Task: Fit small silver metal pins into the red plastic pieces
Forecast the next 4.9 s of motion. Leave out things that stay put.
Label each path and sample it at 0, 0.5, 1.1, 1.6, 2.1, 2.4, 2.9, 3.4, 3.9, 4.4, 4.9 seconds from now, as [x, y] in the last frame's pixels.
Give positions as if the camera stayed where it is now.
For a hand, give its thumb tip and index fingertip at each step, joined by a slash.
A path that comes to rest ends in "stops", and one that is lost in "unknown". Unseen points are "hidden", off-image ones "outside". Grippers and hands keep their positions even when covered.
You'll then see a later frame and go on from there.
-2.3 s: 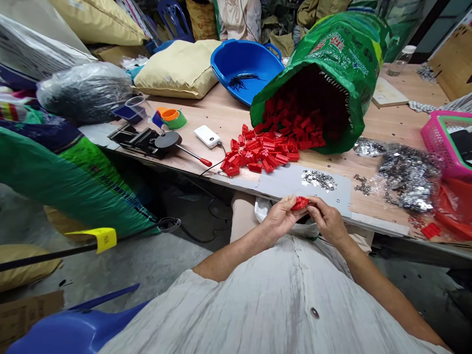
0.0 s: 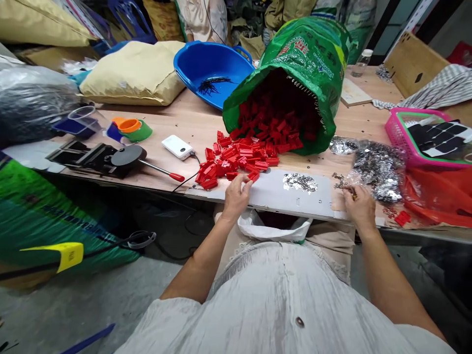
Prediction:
red plastic piece: [252, 177] [275, 198] [277, 201] [283, 211] [283, 214] [284, 215] [287, 218] [288, 214] [287, 212] [288, 217] [282, 217]
small silver metal pins: hidden [341, 181] [344, 182] [306, 198] [305, 200] [304, 201] [303, 202] [304, 202] [305, 204] [302, 207] [296, 207]
left hand: [252, 182]/[251, 184] [273, 197]/[268, 197] [282, 207]/[278, 196] [281, 207]/[291, 194] [283, 207]/[294, 198] [284, 208]/[295, 198] [287, 210]/[294, 197] [288, 208]/[293, 199] [294, 217]/[295, 207] [294, 221]/[296, 213] [286, 223]/[285, 212]
right hand: [344, 190]/[342, 188] [338, 184]/[338, 186] [335, 184]/[336, 184] [296, 202]/[294, 201] [295, 208]/[288, 208] [295, 211]/[287, 210] [293, 210]/[296, 209] [294, 209]/[301, 209] [294, 210]/[299, 208] [293, 215]/[299, 213] [291, 219]/[290, 213]

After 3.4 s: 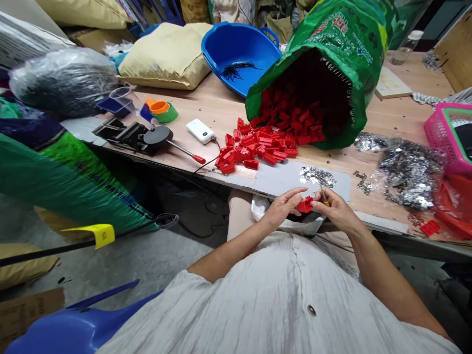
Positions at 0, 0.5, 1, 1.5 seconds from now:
small silver metal pins: [322, 196] [322, 198] [319, 201] [313, 200]
left hand: [305, 200]/[310, 191] [309, 209]/[312, 200] [309, 214]/[312, 206] [301, 214]/[301, 204]
right hand: [310, 202]/[317, 202] [310, 203]/[315, 202] [309, 208]/[314, 206] [307, 211]/[305, 206]

